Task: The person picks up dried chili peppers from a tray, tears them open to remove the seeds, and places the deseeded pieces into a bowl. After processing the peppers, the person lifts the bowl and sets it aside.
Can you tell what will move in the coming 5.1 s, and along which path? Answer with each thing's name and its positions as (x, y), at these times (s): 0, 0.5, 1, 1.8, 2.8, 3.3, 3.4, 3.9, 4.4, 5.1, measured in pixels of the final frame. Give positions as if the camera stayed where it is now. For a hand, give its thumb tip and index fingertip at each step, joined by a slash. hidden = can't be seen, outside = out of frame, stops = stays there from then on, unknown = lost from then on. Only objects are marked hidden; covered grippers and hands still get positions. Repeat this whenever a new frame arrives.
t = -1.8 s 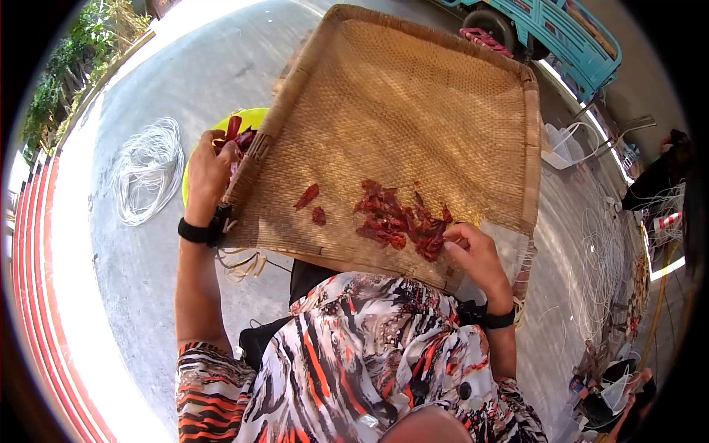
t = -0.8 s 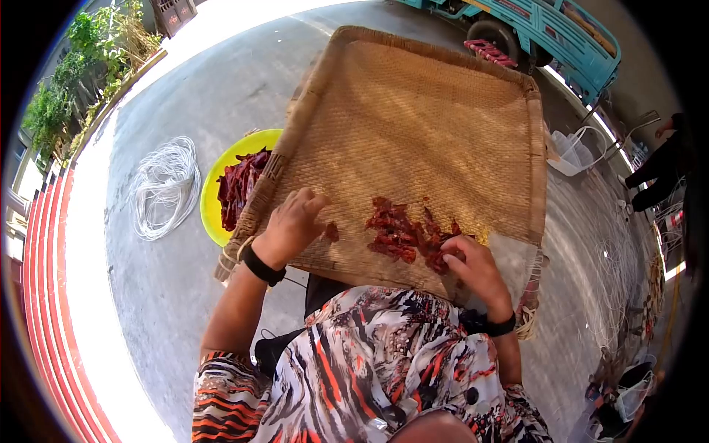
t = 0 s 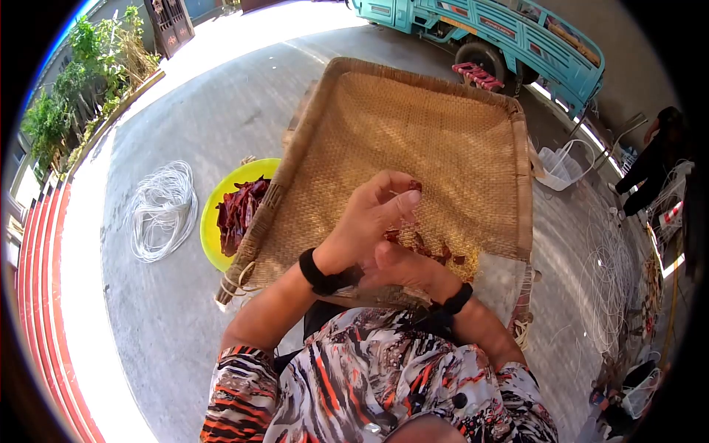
slender dried chili piece: (414, 186) (383, 218) (349, 204) (386, 233) hidden hidden hidden hidden hidden hidden
dried red chili piece: hidden hidden hidden hidden (375, 231) (289, 196) (264, 185) hidden hidden hidden
dried red chili piece: hidden hidden hidden hidden hidden hidden hidden (368, 224) (282, 183) hidden
left hand: (416, 199)/(414, 188) (385, 226)/(385, 211) (361, 203)/(358, 198) (389, 240)/(387, 239) (373, 242)/(377, 225) (284, 193)/(280, 185) (258, 192)/(255, 182) (369, 231)/(367, 215) (274, 182)/(272, 178) (330, 207)/(331, 212)
right hand: (355, 281)/(342, 243) (345, 290)/(338, 282) (389, 271)/(391, 258) (387, 249)/(394, 237) (388, 239)/(391, 233) (388, 230)/(383, 218) (383, 233)/(377, 221) (376, 235)/(379, 226) (377, 244)/(375, 234) (393, 228)/(396, 220)

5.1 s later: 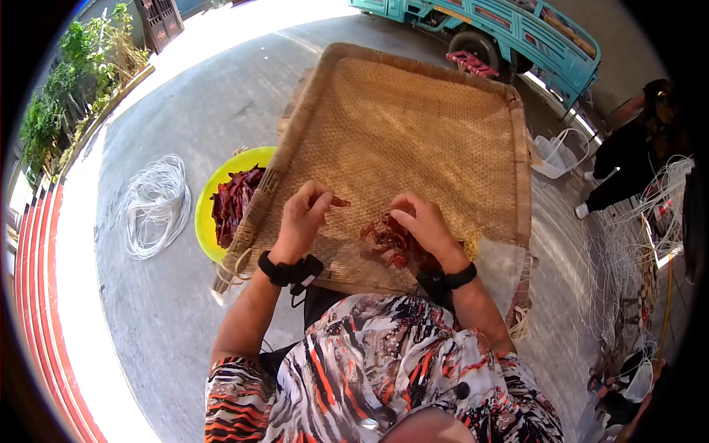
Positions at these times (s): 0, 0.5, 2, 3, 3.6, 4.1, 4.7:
dried red chili piece: hidden hidden hidden (310, 177) (379, 225) (290, 174) hidden
left hand: (329, 193)/(330, 198) (311, 194)/(308, 183) (257, 164)/(260, 159) (310, 183)/(310, 185) (371, 224)/(371, 215) (286, 174)/(284, 168) (351, 231)/(351, 218)
right hand: (394, 214)/(396, 205) (393, 225)/(396, 215) (417, 219)/(419, 212) (393, 238)/(389, 222) (387, 228)/(385, 220) (383, 224)/(372, 219) (377, 225)/(376, 218)

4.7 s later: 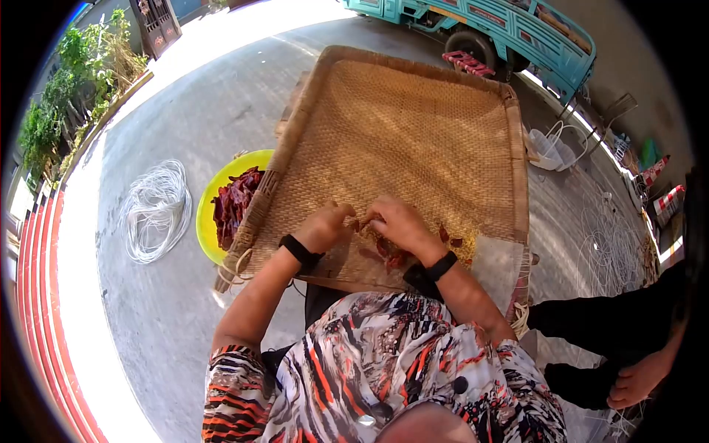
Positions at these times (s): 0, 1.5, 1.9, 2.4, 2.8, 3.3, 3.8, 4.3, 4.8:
dried red chili piece: hidden (397, 260) (397, 260) (394, 254) (398, 238) (390, 231) (394, 231) hidden hidden
left hand: (349, 230)/(350, 217) (329, 198)/(325, 186) (352, 208)/(350, 208) (339, 221)/(339, 210) (371, 252)/(372, 245) (383, 228)/(387, 229) (392, 235)/(391, 234) (225, 179)/(227, 180) (338, 193)/(337, 179)
right hand: (375, 224)/(374, 217) (382, 229)/(383, 218) (399, 244)/(394, 232) (402, 258)/(392, 252) (404, 241)/(402, 234) (394, 236)/(394, 224) (398, 225)/(398, 218) (422, 242)/(427, 224) (417, 236)/(421, 224)

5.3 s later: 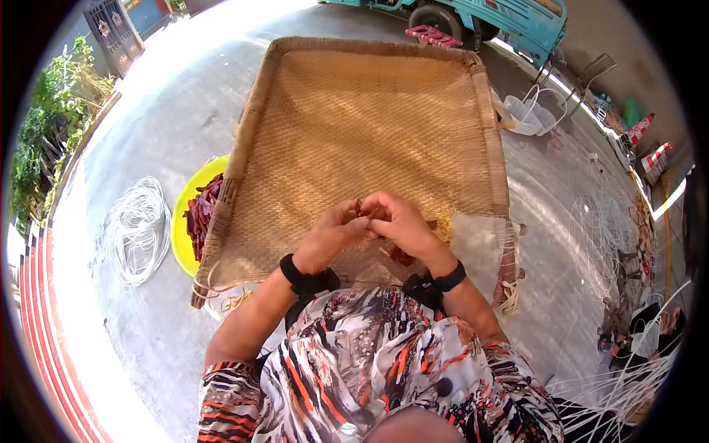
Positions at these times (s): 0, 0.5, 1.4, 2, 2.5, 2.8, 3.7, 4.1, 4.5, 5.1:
dried red chili piece: (361, 209) (210, 180) hidden hidden hidden hidden hidden hidden hidden hidden
large dark red dried chili: (402, 256) (402, 256) (402, 256) (402, 256) (405, 247) (403, 247) (199, 183) hidden hidden hidden
left hand: (365, 216)/(372, 209) (211, 180)/(210, 176) (358, 227)/(362, 216) (371, 222)/(371, 219) (194, 194)/(194, 188) (265, 203)/(267, 192) (187, 193)/(193, 188) (196, 202)/(193, 186) (377, 233)/(381, 219) (380, 239)/(379, 231)
right hand: (368, 220)/(364, 210) (430, 222)/(429, 208) (425, 219)/(421, 209) (376, 232)/(377, 216) (415, 250)/(404, 233) (415, 251)/(414, 236) (432, 276)/(433, 268) (456, 251)/(459, 244) (450, 247)/(450, 240) (447, 245)/(449, 240)

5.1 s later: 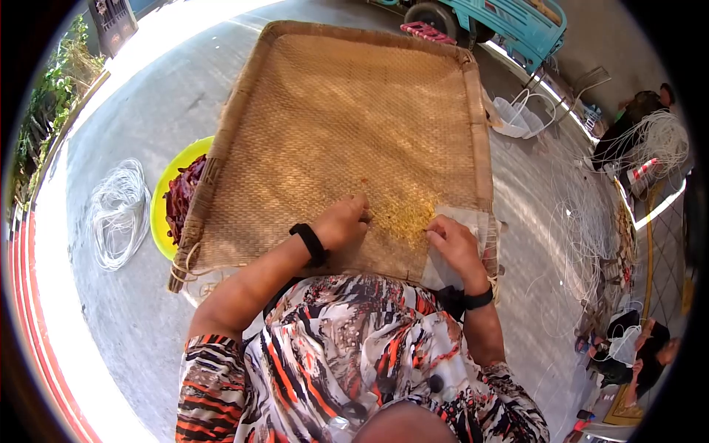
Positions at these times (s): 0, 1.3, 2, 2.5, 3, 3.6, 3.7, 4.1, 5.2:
small dark chili scrap: (364, 217) (205, 159) hidden hidden hidden hidden hidden hidden hidden
left hand: (363, 226)/(362, 219) (197, 149)/(203, 147) (269, 168)/(283, 168) (261, 179)/(262, 178) (214, 170)/(201, 155) (228, 158)/(210, 163) (229, 159)/(212, 164) (228, 162)/(212, 164) (188, 182)/(186, 160)
right hand: (431, 235)/(433, 231) (368, 182)/(368, 178) (340, 179)/(344, 172) (349, 201)/(347, 195) (438, 173)/(443, 158) (476, 171)/(487, 174) stops

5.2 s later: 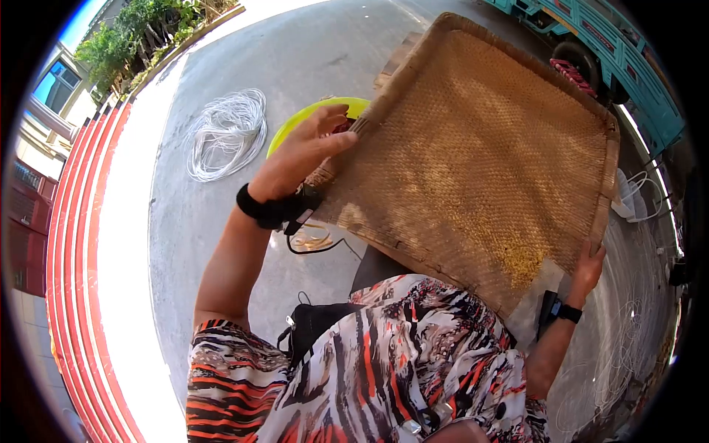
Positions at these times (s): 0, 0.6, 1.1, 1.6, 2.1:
woven wicker tray: (474, 166) (485, 169) (487, 164) stops
yellow plastic bowl of chilies: (321, 133) (321, 133) (317, 150) (225, 101) (371, 53)
left hand: (358, 135)/(353, 112) (295, 237)/(293, 235) (306, 190)/(320, 186) (223, 146)/(227, 144) (315, 86)/(329, 75)

